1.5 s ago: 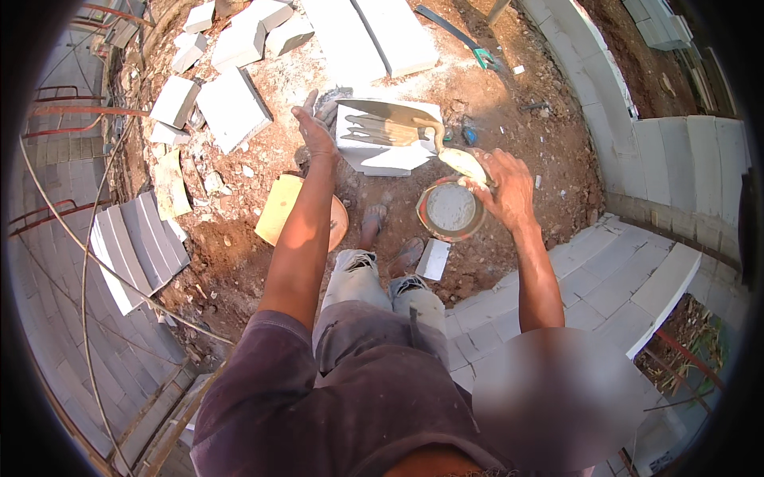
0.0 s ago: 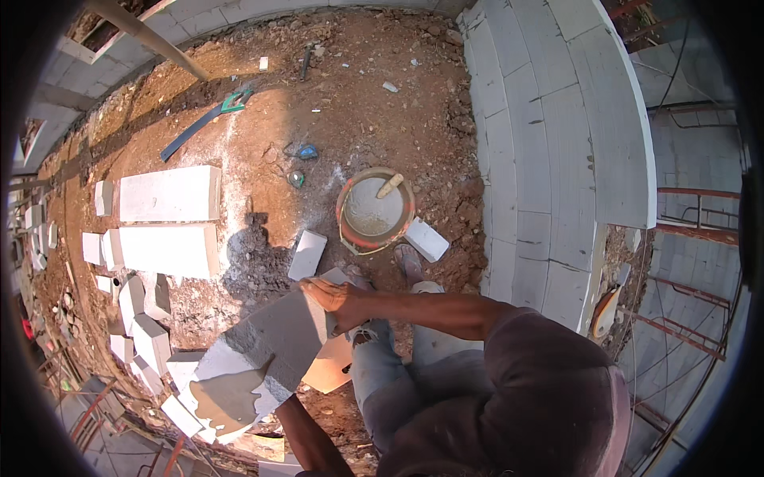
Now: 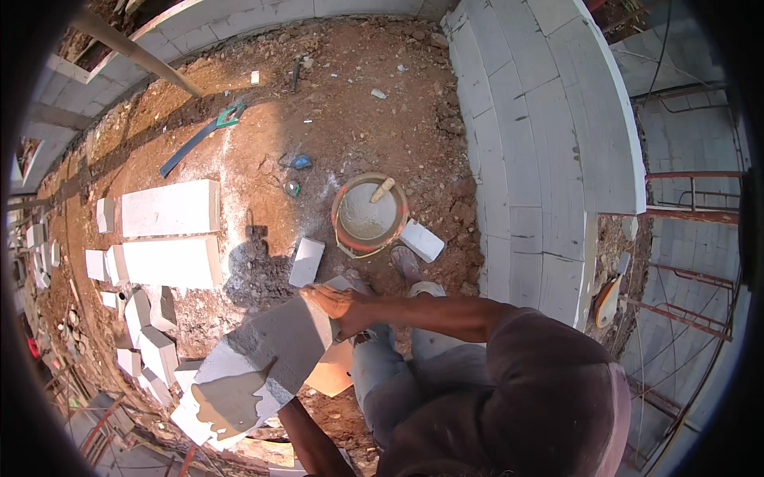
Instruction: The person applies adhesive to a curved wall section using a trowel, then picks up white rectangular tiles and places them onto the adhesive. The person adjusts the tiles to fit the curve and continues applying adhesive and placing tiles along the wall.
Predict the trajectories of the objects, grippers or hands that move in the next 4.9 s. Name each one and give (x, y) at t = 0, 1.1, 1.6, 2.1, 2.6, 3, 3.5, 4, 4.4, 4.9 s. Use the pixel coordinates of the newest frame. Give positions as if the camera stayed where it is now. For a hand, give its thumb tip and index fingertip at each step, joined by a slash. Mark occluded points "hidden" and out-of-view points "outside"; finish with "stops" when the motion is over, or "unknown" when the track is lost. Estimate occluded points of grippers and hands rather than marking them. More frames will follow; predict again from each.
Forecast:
white rectangular concrete block: (263, 364) (672, 326) (644, 340) (608, 304) (601, 288) (601, 285) (602, 283) (604, 284) (603, 282) (609, 290)
left hand: (249, 356)/(253, 341) (644, 308)/(647, 307) (625, 322)/(616, 312) (588, 275)/(566, 273) (584, 258)/(562, 256) (584, 254)/(565, 254) (587, 253)/(570, 253) (587, 251)/(571, 252) (586, 248)/(576, 251) (621, 242)/(596, 224)
right hand: (336, 335)/(306, 283) (671, 386)/(701, 352) (643, 362)/(664, 337) (613, 334)/(633, 304) (605, 318)/(624, 288) (606, 316)/(625, 285) (605, 315)/(625, 283) (606, 310)/(626, 282) (605, 308)/(624, 280) (612, 323)/(621, 308)

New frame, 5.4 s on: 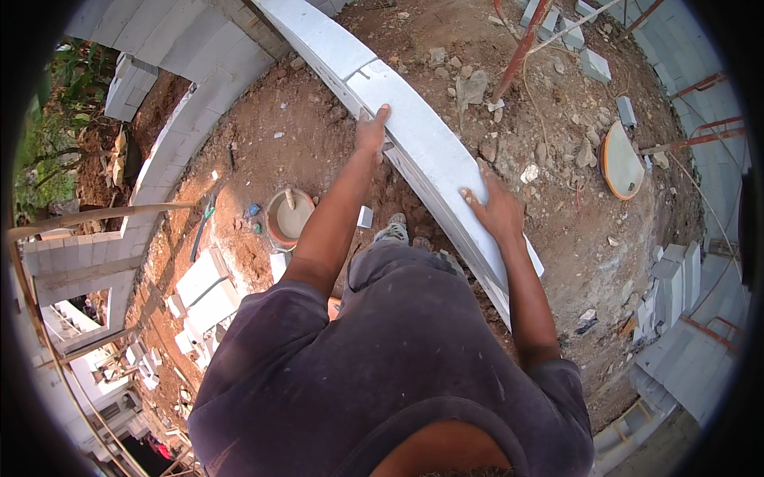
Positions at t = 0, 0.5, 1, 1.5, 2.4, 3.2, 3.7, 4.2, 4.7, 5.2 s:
white rectangular concrete block: (439, 161) (444, 160) (454, 168) (443, 179) (448, 176) (449, 180) (442, 185) (438, 188) (444, 184) (447, 164)
left hand: (390, 107)/(370, 109) (397, 102)/(383, 103) (394, 104)/(389, 105) (387, 103)/(384, 108) (384, 100)/(379, 104) (418, 123)/(390, 88) (494, 210)/(490, 184) (495, 211)/(493, 185) (496, 209)/(492, 183) (369, 45)/(341, 31)
right hand: (467, 192)/(487, 164) (412, 134)/(433, 84) (392, 131)/(405, 93) (500, 311)/(488, 304) (546, 272)/(540, 251) (544, 273)/(533, 246) (554, 292)/(550, 269) (551, 289)/(546, 266) (546, 285)/(541, 261) (490, 279)/(476, 264)

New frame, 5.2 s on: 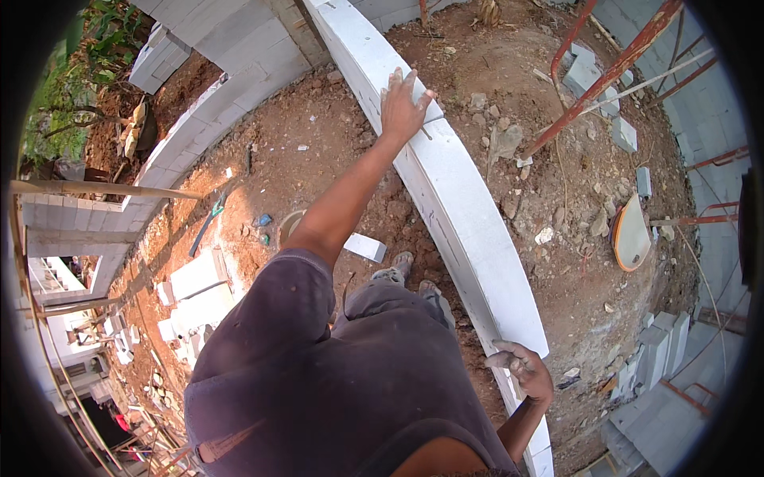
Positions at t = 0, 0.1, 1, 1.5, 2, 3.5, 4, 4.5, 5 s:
left hand: (431, 99)/(404, 74) (390, 68)/(350, 67) (396, 72)/(360, 78) (394, 75)/(368, 78) (391, 76)/(358, 80) (444, 171)/(436, 130) (432, 159)/(432, 124) (428, 144)/(422, 109) (433, 145)/(427, 110)
right hand: (510, 362)/(496, 341) (535, 272)/(525, 242) (494, 48)/(480, 60) (432, 73)/(420, 84) (430, 72)/(417, 83) (543, 272)/(587, 236) (427, 204)/(491, 160) (473, 355)/(462, 345) (532, 329)/(531, 313)

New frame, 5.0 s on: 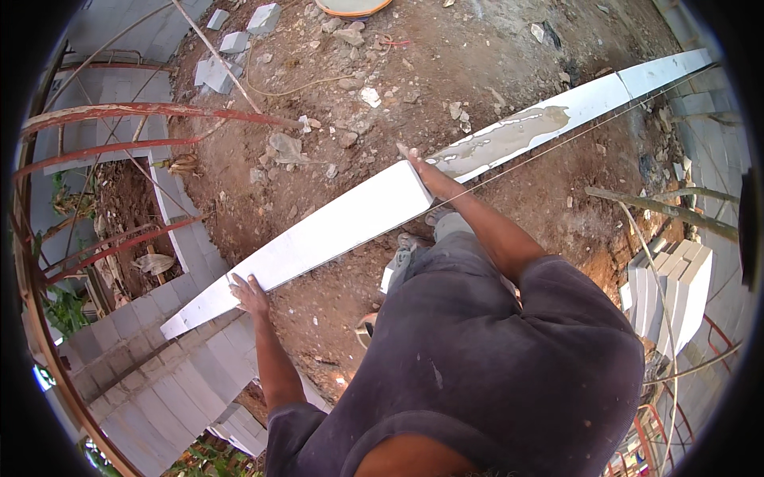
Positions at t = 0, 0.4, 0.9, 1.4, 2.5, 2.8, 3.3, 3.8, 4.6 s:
white rectangular concrete block: (448, 423) (448, 423) (448, 423) (448, 423) (448, 423) (447, 413) (451, 405) (447, 428) (425, 426)
left hand: (252, 277)/(233, 277) (255, 269)/(234, 271) (253, 266)/(236, 270) (452, 338)/(452, 335) (461, 393)/(467, 386) (458, 407)/(465, 396) (466, 410)/(468, 399) (463, 422)/(464, 409) (446, 421)/(446, 404)
right hand: (410, 154)/(404, 147) (412, 265)/(390, 232) (308, 267)/(277, 252) (383, 276)/(357, 276) (430, 396)/(424, 395) (437, 412)/(428, 406) (437, 410)/(435, 408) (436, 422)/(434, 412) (400, 410)/(411, 393)

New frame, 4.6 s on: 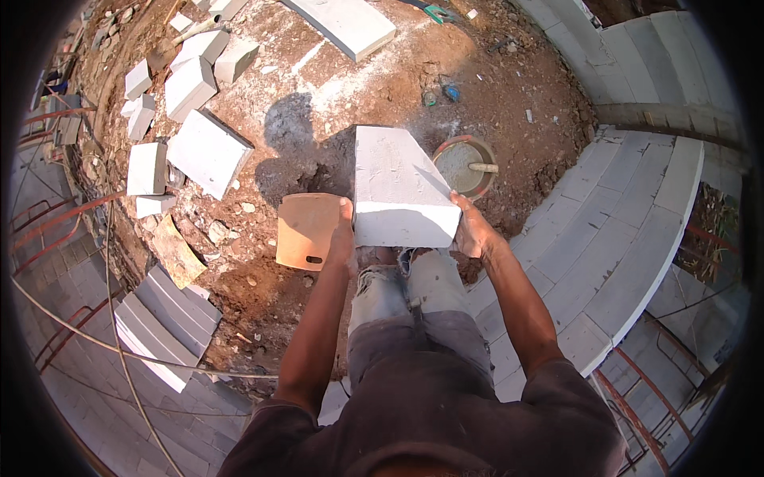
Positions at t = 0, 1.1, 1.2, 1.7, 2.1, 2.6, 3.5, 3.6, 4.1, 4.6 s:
white rectangular concrete block: (400, 191) (394, 130) (394, 128) (424, 124) (405, 147) (402, 134) (398, 127) (395, 128) (359, 145) (389, 173)
trowel with wooden handle: (481, 167) (466, 190) (472, 191) (504, 148) (454, 130) (455, 139) (460, 195) (454, 191) (470, 190) (470, 190)
left hand: (357, 198)/(366, 201) (364, 94)/(325, 76) (363, 96)/(326, 78) (355, 95)/(353, 87) (336, 106)/(350, 106) (320, 109)/(332, 116) (304, 103)/(328, 98) (300, 98)/(324, 96) (301, 120)/(317, 122) (329, 131)/(345, 138)
right hand: (454, 189)/(435, 201) (487, 205)/(487, 201) (491, 208)/(492, 203) (544, 205)/(547, 185) (497, 184)/(503, 157) (494, 204)/(498, 180) (468, 219)/(478, 217) (464, 211)/(475, 202) (403, 164)/(415, 127) (427, 242)/(459, 185)

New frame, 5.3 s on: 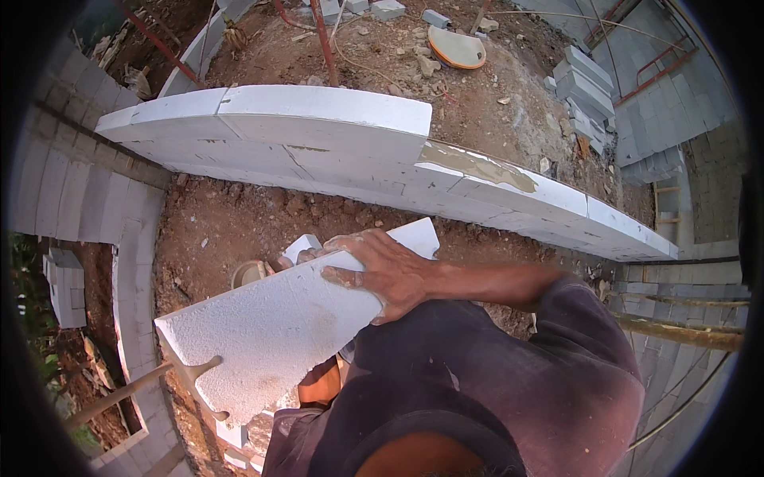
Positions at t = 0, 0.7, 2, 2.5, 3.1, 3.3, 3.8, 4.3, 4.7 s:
white rectangular concrete block: (281, 322) (429, 189) (237, 356) (268, 344) (248, 378) (245, 379) (242, 386) (228, 382) (238, 378)
trowel with wooden handle: (264, 276) (264, 276) (264, 276) (264, 276) (264, 276) (264, 276) (264, 276) (264, 276) (328, 258)
orange mortar bucket: (251, 275) (251, 275) (251, 275) (251, 275) (251, 275) (251, 275) (251, 275) (264, 292) (318, 282)
left hand: (294, 268)/(319, 262) (406, 195)/(428, 202) (244, 406)/(245, 386) (261, 415)/(259, 399) (253, 421)/(251, 418) (270, 403)/(231, 414) (257, 415)/(228, 424) (249, 408)/(217, 411) (251, 403)/(218, 407)
right hand: (372, 330)/(317, 278) (500, 269)/(496, 210) (271, 346)/(264, 341) (271, 341)/(260, 337) (258, 353)/(249, 348) (253, 353)/(236, 354) (282, 326)/(275, 314) (260, 304)/(264, 294) (306, 283)/(318, 277)

